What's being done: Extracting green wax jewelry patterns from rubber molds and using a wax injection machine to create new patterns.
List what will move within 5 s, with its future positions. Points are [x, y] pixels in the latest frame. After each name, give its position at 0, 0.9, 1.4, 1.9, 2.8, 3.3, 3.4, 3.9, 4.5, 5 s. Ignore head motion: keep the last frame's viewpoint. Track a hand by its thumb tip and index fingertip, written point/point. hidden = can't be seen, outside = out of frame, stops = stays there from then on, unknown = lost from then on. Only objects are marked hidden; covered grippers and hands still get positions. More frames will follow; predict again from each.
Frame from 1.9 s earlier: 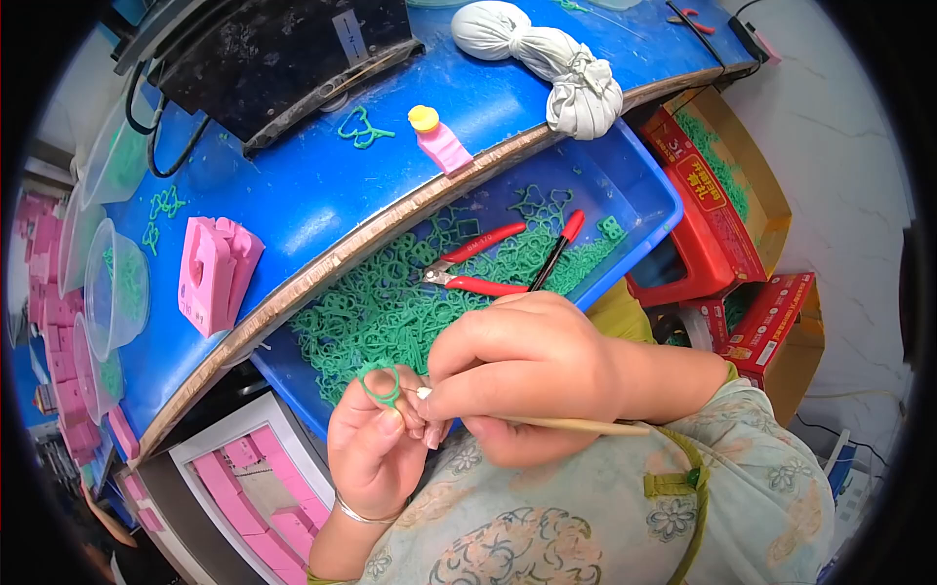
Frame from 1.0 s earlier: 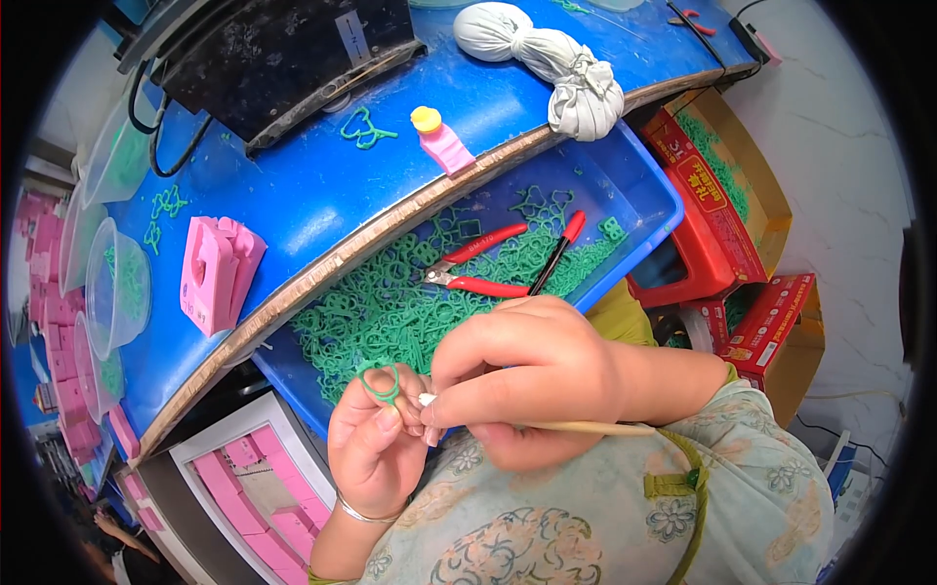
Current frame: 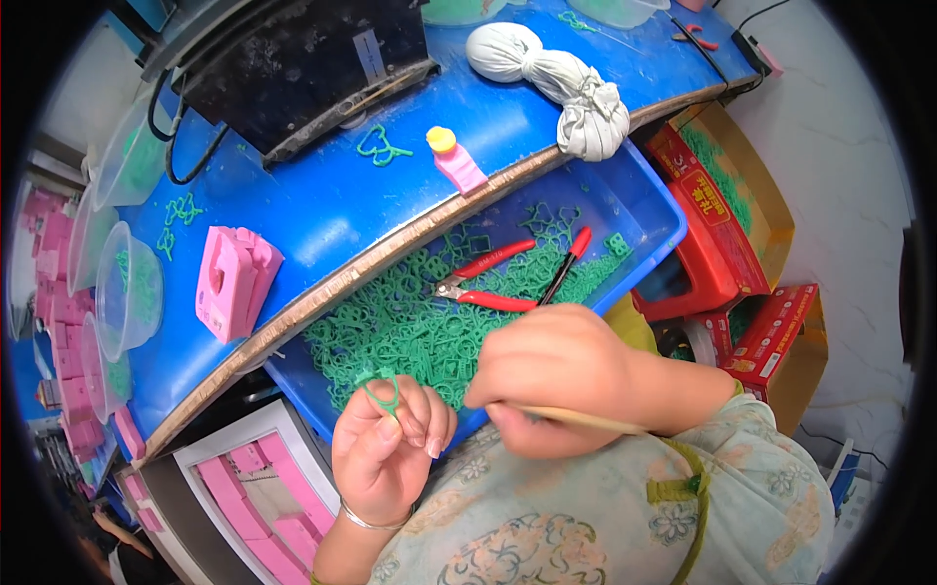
green wax ring: [381, 390] [314, 378] [358, 381] outside hidden hidden hidden hidden hidden hidden
wooden-handled scalpel: [564, 415] [282, 188] stops
pink rubber mold: [237, 282] [237, 282] [237, 282] [237, 282] [313, 411] [390, 421] [385, 423] [396, 381] [444, 403] [443, 409]
pink mold insert with yellow tip: [457, 162] [457, 162] [457, 162] [457, 162] [445, 167] [429, 391] [420, 411] [456, 291] [436, 368] [435, 375]
left hand: [386, 426]/[408, 430] [341, 404]/[337, 416] [388, 436]/[376, 431] [264, 333]/[182, 293] [355, 398]/[313, 345] [426, 412]/[385, 373] [428, 408]/[385, 368] [425, 372]/[405, 335] [422, 390]/[406, 356] [407, 397]/[415, 343]
right hand: [497, 405]/[481, 397] [405, 299]/[374, 243] [379, 399]/[380, 397] outside [463, 178]/[484, 152] [431, 362]/[424, 339] [434, 393]/[424, 367] [459, 308]/[449, 294] [468, 357]/[458, 339] [484, 390]/[461, 369]

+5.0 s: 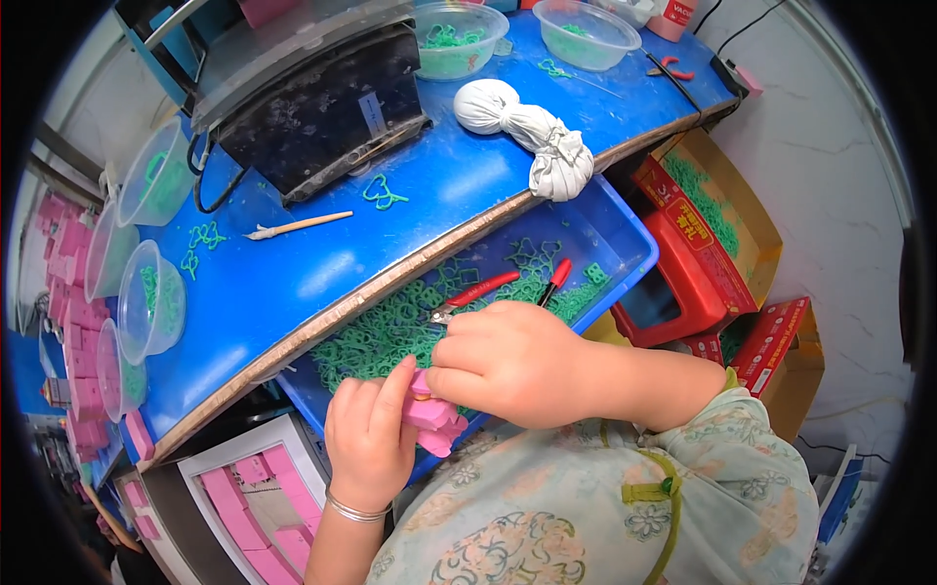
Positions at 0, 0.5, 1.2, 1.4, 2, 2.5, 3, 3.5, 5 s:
pink rubber mold: [432, 417] [454, 440] [433, 401] [435, 409] [406, 384] [401, 409] [231, 334] [163, 372] [220, 317]
clear acrylic plate: [297, 44] [297, 44] [297, 44] [297, 44] [297, 44] [297, 44] [291, 54] [329, 203] [405, 417]
large pink rubber mold with writing: [266, 9] [266, 9] [266, 9] [266, 9] [266, 9] [266, 9] [266, 9] [291, 73] [353, 362]
left hand: [403, 410]/[410, 360] [442, 423]/[431, 393] [420, 397]/[407, 377] [418, 405]/[402, 370] [407, 414]/[395, 341] [404, 440]/[398, 365] [277, 376]/[207, 293] [242, 395]/[133, 323] [297, 427]/[214, 382]
right hand: [467, 400]/[447, 381] [425, 412]/[442, 382] [427, 390]/[415, 367] [439, 405]/[420, 372] [429, 402]/[428, 370] [423, 422]/[399, 373] [362, 23]/[326, 76] [497, 213]/[409, 230] [501, 447]/[429, 410]

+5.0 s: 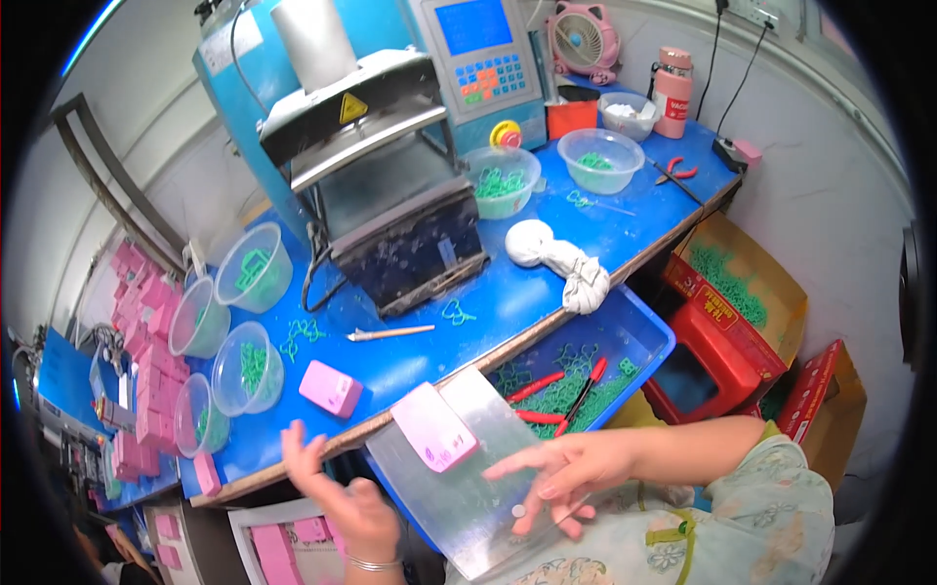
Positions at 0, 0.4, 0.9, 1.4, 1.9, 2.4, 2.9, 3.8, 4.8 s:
pink rubber mold: [331, 389] [329, 390] [332, 380] [332, 380] [332, 380] [331, 391] [331, 390] [324, 392] [317, 404]
clear acrylic plate: [468, 471] [428, 287] [439, 305] [474, 407] [483, 407] [459, 297] [398, 221] [390, 221] [375, 222]
large pink rubber mold with writing: [435, 427] [391, 200] [404, 202] [453, 422] [457, 397] [422, 205] [381, 165] hidden hidden
left hand: [384, 472]/[316, 436] [358, 395]/[293, 364] [349, 394]/[277, 363] [467, 452]/[446, 433] [476, 439]/[442, 401] [351, 391]/[309, 363] [351, 390]/[312, 361] [346, 396]/[297, 366] [341, 408]/[276, 378]
right hand: [541, 493]/[487, 472] [504, 276]/[441, 282] [536, 304]/[466, 299] [537, 463]/[484, 433] [544, 468]/[498, 438] [531, 305]/[467, 313] [448, 197]/[407, 207] [417, 187]/[425, 231] [417, 174]/[428, 196]

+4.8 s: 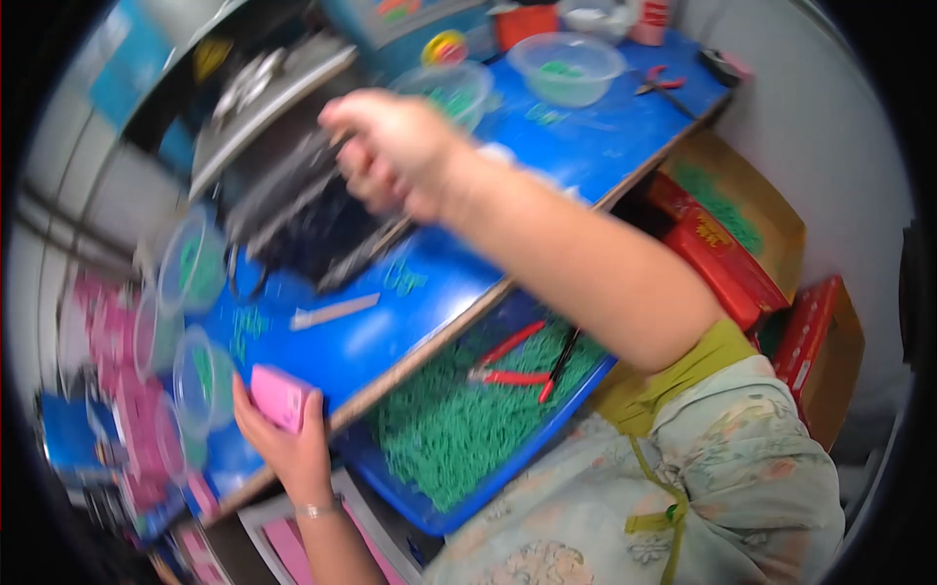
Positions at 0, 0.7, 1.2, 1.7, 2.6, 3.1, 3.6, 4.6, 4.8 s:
pink rubber mold: [281, 398] [329, 533] [328, 531] hidden hidden hidden hidden hidden hidden
clear acrylic plate: [286, 183] hidden hidden [302, 154] stops
pink rubber mold: hidden hidden [337, 563] [436, 481] [414, 454] [467, 430] [456, 435] [401, 471] [407, 464]
green wax ring with stem: hidden hidden hidden hidden hidden hidden [452, 434] [444, 497] [439, 477]
left hand: [305, 399]/[231, 383] [346, 534]/[309, 532] [361, 561]/[323, 557] [479, 480]/[440, 455] [401, 473]/[382, 406] [500, 452]/[429, 397] [492, 477]/[439, 388] [341, 445]/[373, 406] [348, 442]/[377, 409]
right hand: [329, 109]/[347, 134] outside outside [425, 511]/[445, 467] [484, 270]/[478, 324] [450, 423]/[449, 426] [470, 401]/[446, 422] [448, 513]/[426, 494] [443, 498]/[421, 481]

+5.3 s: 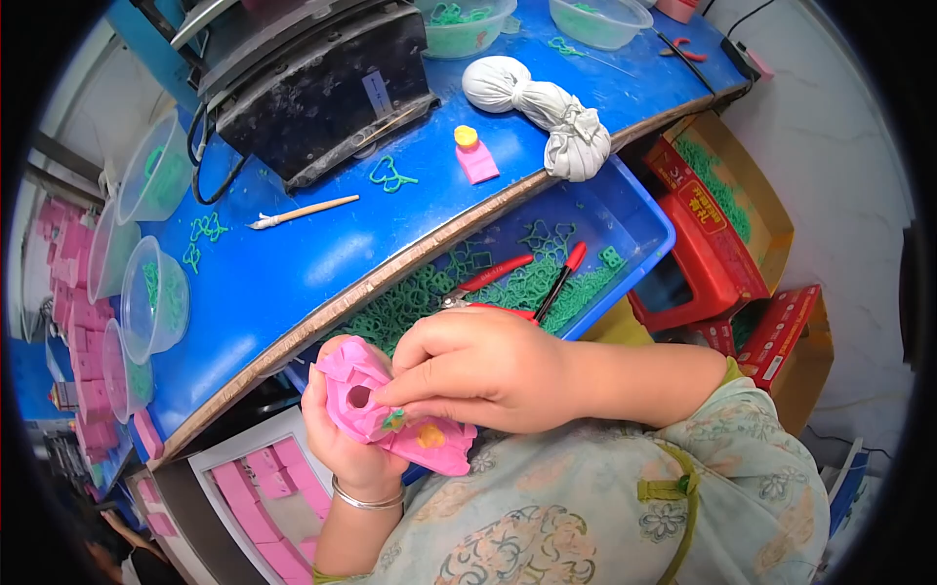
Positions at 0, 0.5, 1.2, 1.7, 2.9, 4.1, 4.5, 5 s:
pink rubber mold: [384, 409] [383, 395] [365, 375] [383, 389] [345, 408] [267, 311] stops
green wax ring with stem: [392, 420] [372, 381] [377, 386] [383, 392] [418, 346] [389, 353] [408, 392] [380, 371]
left hand: [306, 368]/[349, 342] [297, 345]/[355, 313] [439, 383]/[382, 306] [338, 382]/[320, 294] [331, 407]/[253, 310] [416, 378]/[408, 363] [420, 382]/[405, 370] [408, 384]/[404, 367]
right hand: [417, 419]/[383, 396] [409, 356]/[406, 369] [398, 405]/[392, 382] [393, 396]/[366, 342] [422, 332]/[412, 332] [435, 386]/[445, 389] [428, 381]/[458, 398] [428, 378]/[407, 356]

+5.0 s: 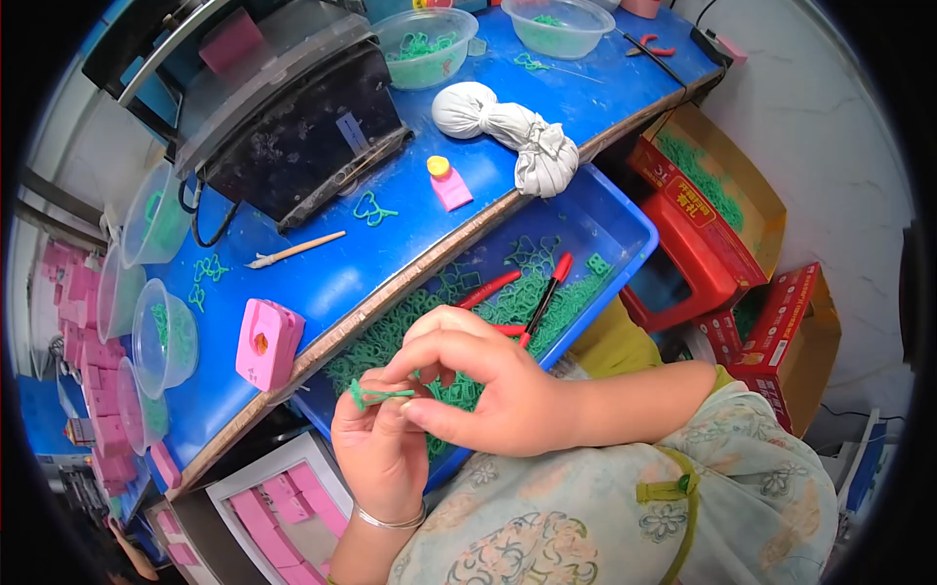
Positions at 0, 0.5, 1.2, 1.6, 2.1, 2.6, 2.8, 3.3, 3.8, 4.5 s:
green wax ring with stem: [375, 393] [398, 408] [409, 413] [408, 411] [412, 415] [410, 415] [409, 411] stops
left hand: [402, 403]/[398, 388] [379, 418]/[382, 390] [388, 414]/[393, 400] stops
right hand: [419, 397]/[398, 378] [432, 410]/[421, 397] [426, 419]/[415, 410] [429, 423]/[416, 411] [427, 426]/[421, 413] [428, 424]/[422, 411] [429, 424]/[419, 410] [432, 417]/[413, 406] [431, 415]/[417, 405] [426, 421]/[415, 405]

